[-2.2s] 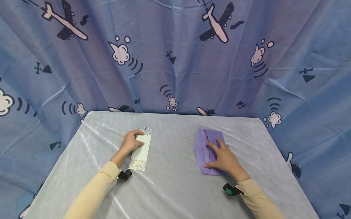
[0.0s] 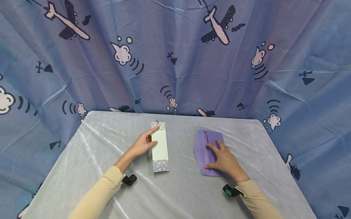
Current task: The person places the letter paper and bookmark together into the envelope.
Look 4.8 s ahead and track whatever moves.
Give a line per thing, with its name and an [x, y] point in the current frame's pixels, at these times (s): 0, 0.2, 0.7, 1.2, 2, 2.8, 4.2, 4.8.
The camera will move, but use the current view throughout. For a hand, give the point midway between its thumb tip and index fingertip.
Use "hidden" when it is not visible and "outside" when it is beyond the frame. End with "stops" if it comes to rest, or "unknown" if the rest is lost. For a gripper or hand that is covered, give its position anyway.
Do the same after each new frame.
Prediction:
pale green floral letter paper with bookmark: [160, 147] [161, 145] [165, 140] [166, 138] [170, 140] [182, 145] [197, 153] [200, 152]
left hand: [165, 134] [167, 133] [172, 133] [173, 131] [178, 130] [186, 139] [202, 146] [204, 146]

